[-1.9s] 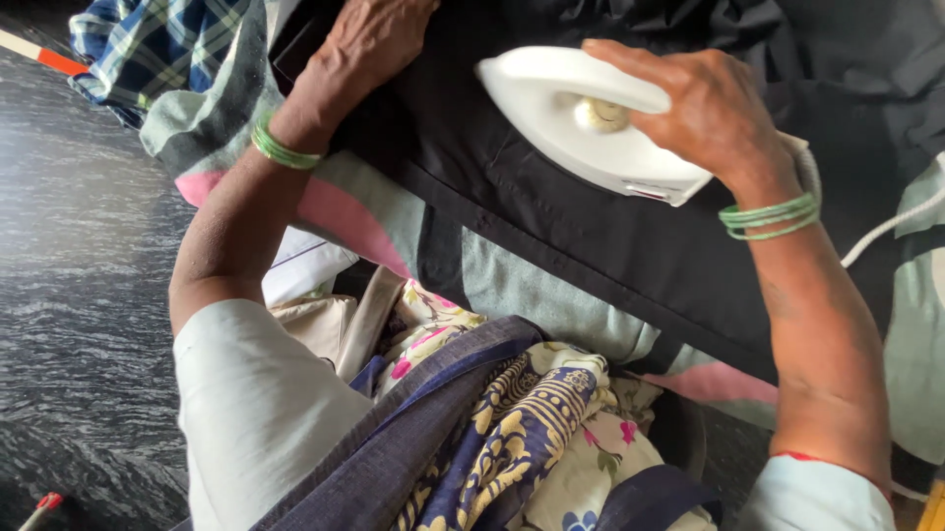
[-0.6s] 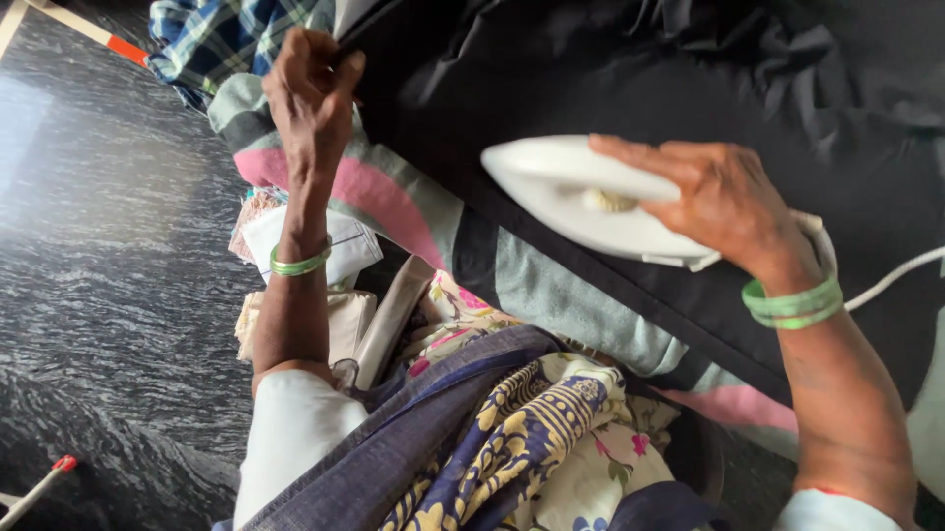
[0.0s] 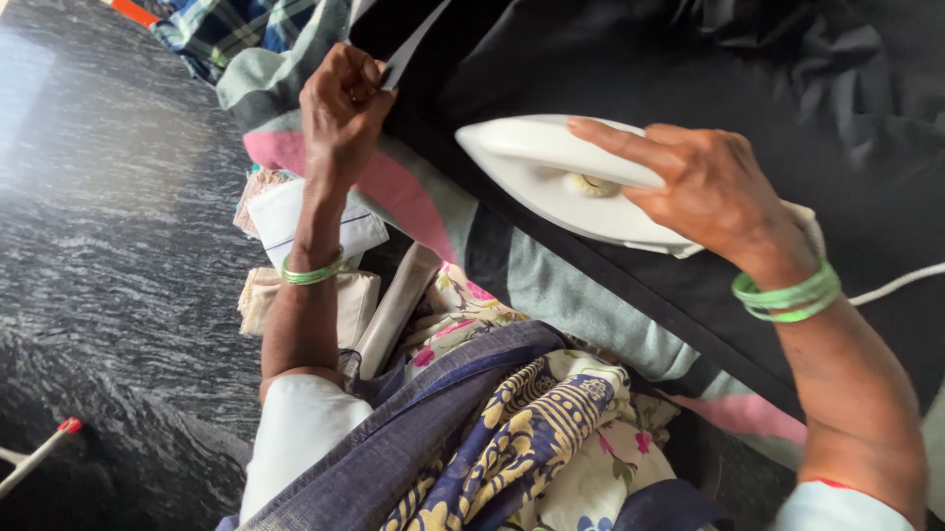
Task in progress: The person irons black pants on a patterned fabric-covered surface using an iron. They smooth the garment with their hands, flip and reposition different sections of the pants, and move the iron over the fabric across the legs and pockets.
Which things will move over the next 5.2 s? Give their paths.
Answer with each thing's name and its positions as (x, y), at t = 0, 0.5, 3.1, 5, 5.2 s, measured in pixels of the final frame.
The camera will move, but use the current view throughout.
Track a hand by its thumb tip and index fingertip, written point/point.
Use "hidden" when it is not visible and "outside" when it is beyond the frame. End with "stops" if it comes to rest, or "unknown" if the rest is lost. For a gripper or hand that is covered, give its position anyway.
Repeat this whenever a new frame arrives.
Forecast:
white electric iron: (585, 184) (637, 262) (802, 187) hidden outside
black garment: (679, 111) (663, 153) (659, 180) (712, 200) (762, 223)
left hand: (388, 87)/(368, 83) (401, 114)/(386, 95) (602, 207)/(625, 150) (796, 488)/(861, 456) (673, 243)/(708, 200)
right hand: (632, 191)/(585, 121) (694, 272)/(645, 218) (818, 195)/(850, 158) unknown

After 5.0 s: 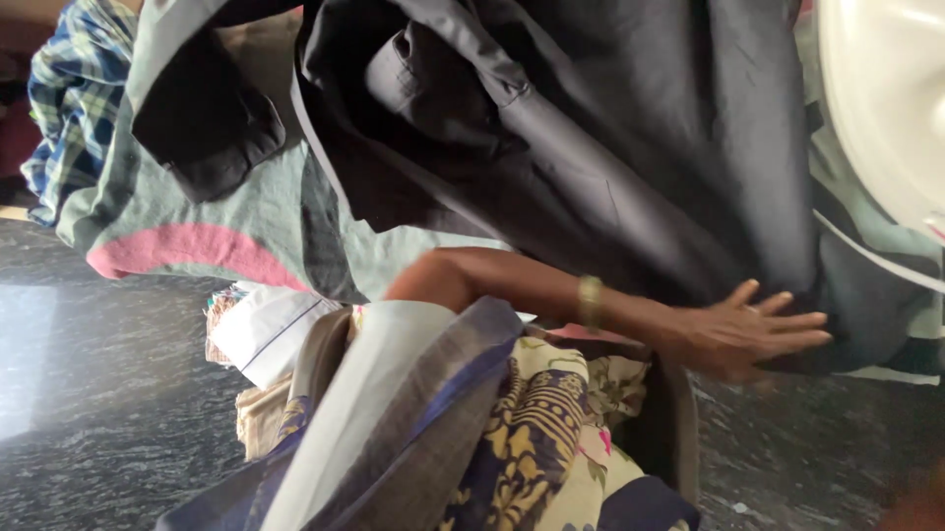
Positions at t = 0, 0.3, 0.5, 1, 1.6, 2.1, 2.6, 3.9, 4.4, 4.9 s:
white electric iron: hidden (825, 146) (737, 165) (665, 187) (611, 239) (615, 244) (637, 242) (618, 191) (595, 164) (585, 162)
black garment: (605, 140) (610, 153) (583, 153) (564, 165) (579, 133) (587, 124) (585, 118) (590, 103) (566, 104) (559, 106)
left hand: (772, 382)/(820, 330) (530, 203)/(546, 151) (367, 156)/(327, 117) (384, 187)/(367, 161) (473, 105)/(468, 17) (464, 24)/(462, 6) (448, 70)/(474, 48) (510, 75)/(527, 65) (459, 57)/(473, 25) (357, 127)/(309, 106)

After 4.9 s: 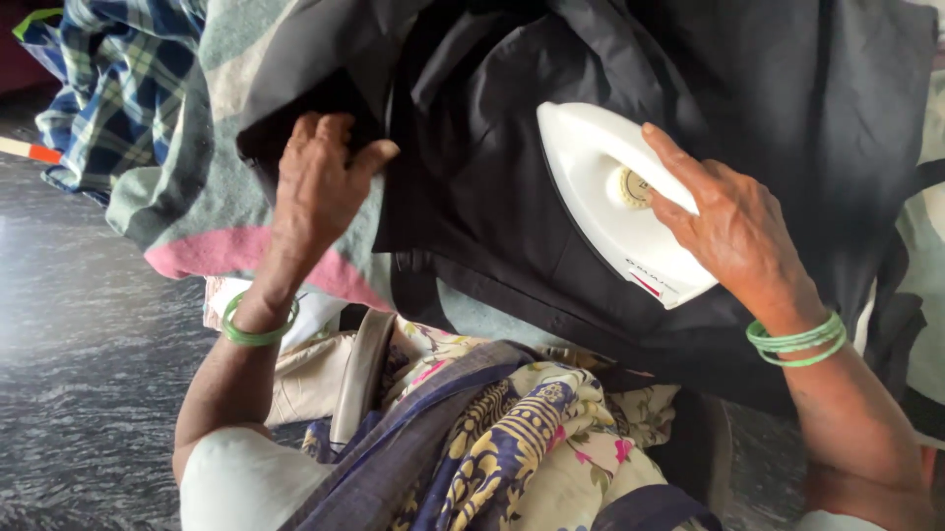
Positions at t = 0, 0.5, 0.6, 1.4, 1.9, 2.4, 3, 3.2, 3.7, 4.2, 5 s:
white electric iron: (626, 199) (623, 186) (614, 175) (607, 174) (638, 192) (625, 194) (621, 199) (617, 211) (635, 193) (621, 212) (681, 261)
black garment: (605, 140) (610, 144) (607, 139) (589, 149) (602, 166) (612, 172) (612, 172) (612, 172) (612, 172) (642, 189) (647, 215)
left hand: (394, 139)/(348, 114) (451, 142)/(386, 98) (451, 131)/(416, 122) (409, 147)/(380, 74) (496, 227)/(478, 117) (486, 237)/(474, 105) (449, 275)/(462, 236) (456, 274)/(462, 240) (454, 267)/(457, 251) (486, 281)/(529, 262) (487, 280)/(518, 267)
right hand: (651, 200)/(652, 120) (644, 184)/(649, 104) (634, 175)/(634, 95) (628, 178)/(628, 99) (656, 194)/(655, 116) (659, 196)/(627, 129) (662, 196)/(618, 148) (661, 209)/(614, 165) (665, 197)/(647, 129) (646, 217)/(638, 142) (711, 260)/(706, 192)

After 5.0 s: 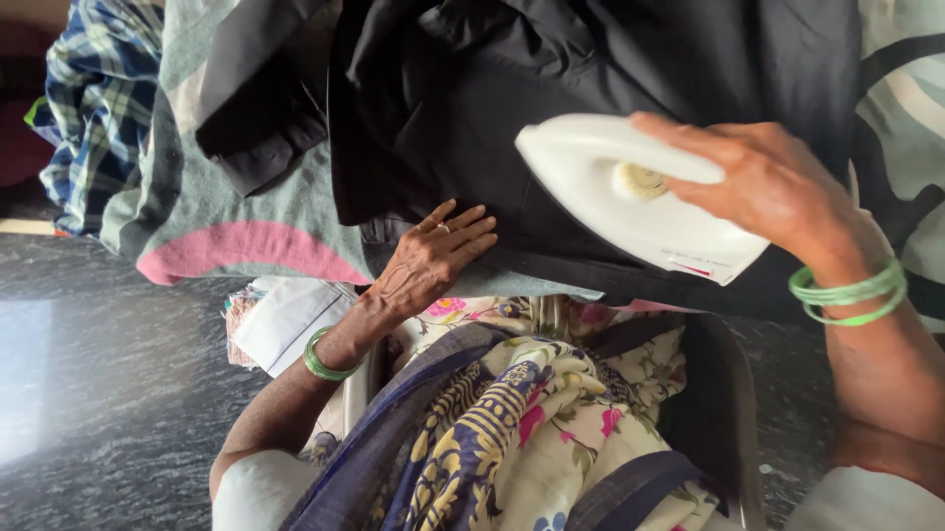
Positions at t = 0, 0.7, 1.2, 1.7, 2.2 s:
white electric iron: (641, 192) (836, 134) (925, 149) (875, 127) (940, 171)
left hand: (464, 253)/(492, 233) (407, 292)/(446, 273) (387, 308)/(427, 301) (434, 288)/(457, 246) (431, 198)/(451, 163)
right hand: (673, 185)/(648, 115) (863, 146)/(927, 75) outside (932, 95)/outside (898, 203)/(934, 198)

